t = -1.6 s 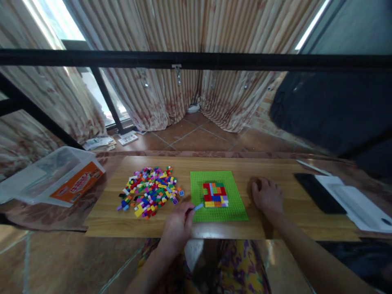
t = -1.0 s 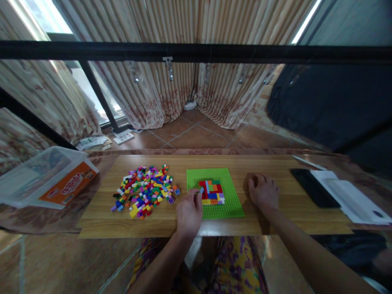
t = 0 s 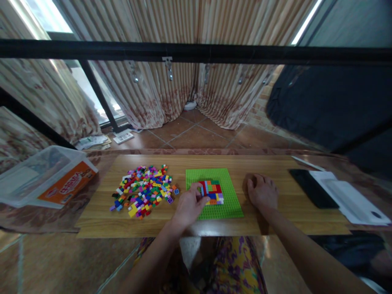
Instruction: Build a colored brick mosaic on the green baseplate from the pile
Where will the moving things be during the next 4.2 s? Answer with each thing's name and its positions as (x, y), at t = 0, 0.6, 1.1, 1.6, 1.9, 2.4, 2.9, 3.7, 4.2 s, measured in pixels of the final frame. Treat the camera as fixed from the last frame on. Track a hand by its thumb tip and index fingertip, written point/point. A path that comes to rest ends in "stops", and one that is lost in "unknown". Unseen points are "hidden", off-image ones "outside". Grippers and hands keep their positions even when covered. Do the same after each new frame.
dark blue brick: hidden hidden hidden hidden hidden hidden hidden (177, 189) (196, 189)
left hand: (207, 198)/(204, 189) (201, 188)/(200, 187) (201, 189)/(200, 187) (207, 196)/(200, 188) (207, 197)/(200, 188) (158, 192)/(160, 184) (161, 186)/(160, 180) (177, 191)/(180, 190) (197, 192)/(197, 189)

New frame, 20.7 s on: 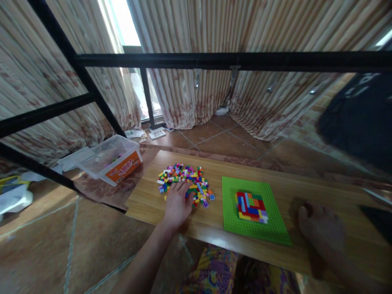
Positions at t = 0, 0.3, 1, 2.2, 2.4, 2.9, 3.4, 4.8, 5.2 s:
small orange brick: hidden hidden (207, 191) (237, 204) (237, 204) (238, 204) (238, 203) (240, 207) (242, 206)
left hand: (191, 192)/(194, 184) (193, 189)/(198, 181) (209, 195)/(209, 190) (233, 205)/(238, 203) (234, 204)/(239, 205) (238, 207)/(240, 205) (239, 204)/(238, 203) (240, 204)/(241, 208) (244, 207)/(241, 206)

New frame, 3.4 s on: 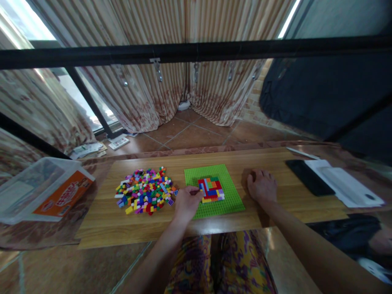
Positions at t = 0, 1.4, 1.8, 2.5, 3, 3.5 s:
green baseplate with brick mosaic: (213, 189) (213, 189) (213, 189) (216, 192) (219, 196) (219, 202)
left hand: (202, 192)/(201, 192) (202, 192)/(204, 195) (206, 194)/(204, 194) (206, 193)/(207, 190) (206, 186)/(212, 186) (206, 185)/(214, 184)

